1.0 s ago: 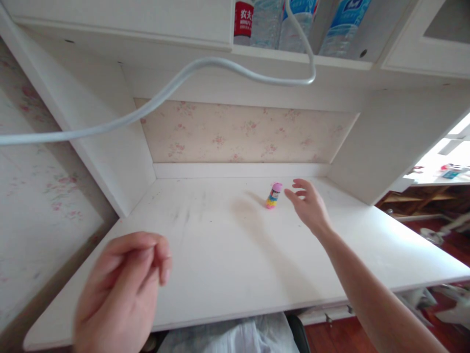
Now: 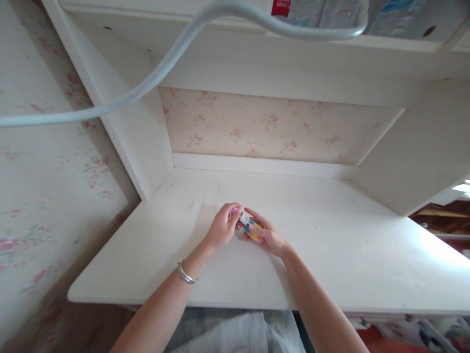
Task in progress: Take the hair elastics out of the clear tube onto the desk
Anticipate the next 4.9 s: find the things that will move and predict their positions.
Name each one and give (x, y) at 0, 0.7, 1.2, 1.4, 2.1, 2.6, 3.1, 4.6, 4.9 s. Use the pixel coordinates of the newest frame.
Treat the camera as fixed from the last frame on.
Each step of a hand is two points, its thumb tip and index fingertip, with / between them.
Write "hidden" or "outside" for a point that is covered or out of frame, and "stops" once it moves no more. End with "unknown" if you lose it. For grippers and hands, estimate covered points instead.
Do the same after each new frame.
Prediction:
clear tube of colorful hair elastics: (250, 226) (245, 223) (243, 227) (247, 223) (254, 214) (256, 212) (256, 212) (260, 205) (266, 205)
pink tube cap: (235, 213) (233, 217) (232, 221) (231, 222) (235, 215) (236, 213) (237, 215) (232, 211) (231, 209)
left hand: (240, 211)/(242, 208) (230, 208)/(231, 217) (229, 208)/(230, 222) (230, 206)/(233, 218) (234, 208)/(235, 211) (231, 206)/(235, 217) (239, 212)/(238, 217) (230, 203)/(236, 213) (230, 203)/(232, 209)
right hand: (250, 226)/(244, 214) (249, 224)/(246, 220) (246, 232)/(246, 226) (253, 218)/(251, 211) (263, 213)/(266, 207) (266, 212)/(268, 206) (266, 210)/(269, 204) (261, 201)/(263, 203) (265, 201)/(267, 203)

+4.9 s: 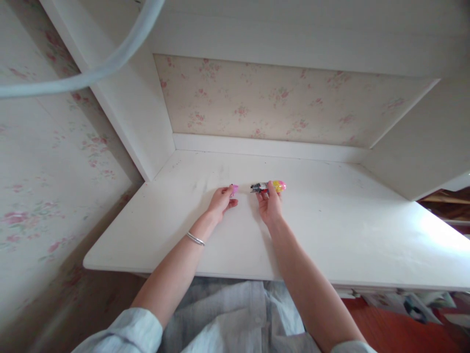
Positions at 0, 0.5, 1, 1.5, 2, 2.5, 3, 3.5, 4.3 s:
clear tube of colorful hair elastics: (269, 187) (261, 186) (263, 187) (265, 187) (260, 187) (261, 186) (268, 184) stops
bunch of black hair elastics: (255, 188) (248, 192) (248, 193) (249, 191) (246, 193) (245, 193) (242, 199) stops
left hand: (233, 184)/(235, 190) (237, 189)/(234, 190) (235, 191)/(229, 187) (239, 193)/(240, 191) (245, 192)/(246, 195) (244, 193)/(244, 198) (239, 196)/(242, 200) (245, 199)/(248, 195) (250, 207)/(252, 189)
right hand: (269, 182)/(271, 185) (255, 186)/(260, 184) (257, 185)/(263, 184) (262, 183)/(263, 185) (258, 184)/(258, 185) (258, 184)/(260, 184) (256, 188)/(266, 182) (260, 184)/(262, 183) (264, 183)/(264, 183)

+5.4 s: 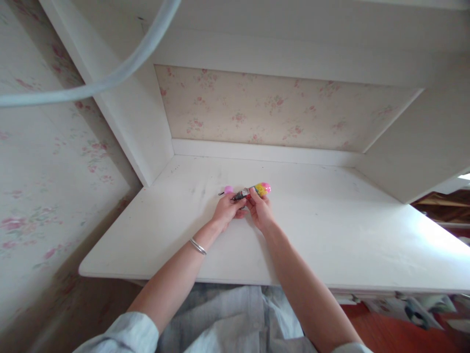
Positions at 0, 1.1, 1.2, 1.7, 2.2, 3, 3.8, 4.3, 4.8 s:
left hand: (248, 199)/(245, 197) (249, 200)/(246, 200) (249, 200)/(249, 199) (247, 199)/(246, 198) (241, 205)/(241, 197) (246, 204)/(251, 200) (245, 213)/(251, 196) (250, 202)/(251, 200) (245, 197)/(243, 198)
right hand: (252, 189)/(250, 191) (253, 189)/(251, 191) (255, 188)/(253, 191) (258, 187)/(257, 190) (257, 189)/(261, 187) (255, 189)/(254, 191) stops

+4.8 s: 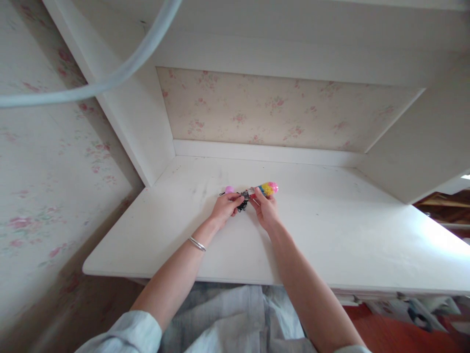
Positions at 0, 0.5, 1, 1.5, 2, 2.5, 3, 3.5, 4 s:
left hand: (246, 197)/(244, 198) (243, 203)/(244, 195) (249, 211)/(254, 198) (248, 201)/(247, 198) (244, 197)/(244, 199) (244, 196)/(242, 202) (245, 202)/(245, 192) (244, 204)/(247, 192) (245, 212)/(252, 195)

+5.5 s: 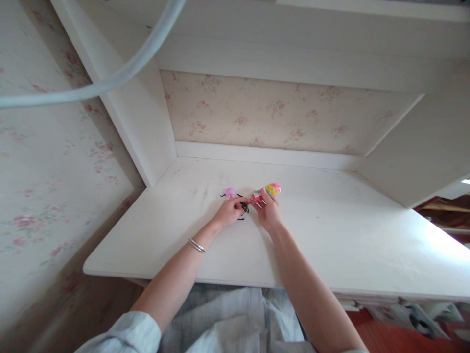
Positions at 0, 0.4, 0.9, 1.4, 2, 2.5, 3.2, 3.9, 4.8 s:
left hand: (242, 211)/(250, 202) (245, 215)/(253, 200) (248, 216)/(256, 206) (250, 205)/(249, 200) (243, 203)/(243, 198) (250, 216)/(255, 201) (248, 204)/(247, 202) (246, 202)/(248, 202) (249, 209)/(253, 200)

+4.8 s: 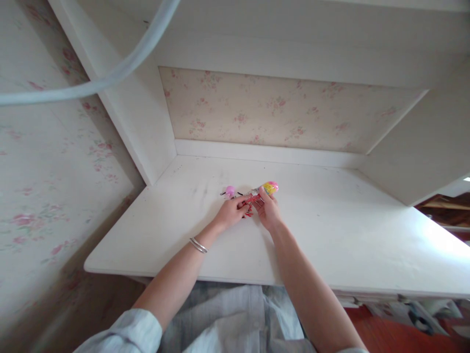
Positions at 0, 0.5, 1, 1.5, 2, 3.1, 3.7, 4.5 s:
left hand: (249, 207)/(253, 198) (250, 208)/(250, 196) (252, 213)/(255, 200) (248, 209)/(251, 196) (249, 215)/(254, 200) (243, 199)/(246, 199) (239, 202)/(246, 202) (248, 214)/(255, 196)
right hand: (261, 188)/(259, 190) (262, 187)/(260, 190) (256, 190)/(256, 193) (265, 186)/(263, 190) (253, 192)/(251, 195) (262, 187)/(261, 190) (252, 193)/(257, 192) (250, 197)/(247, 195)

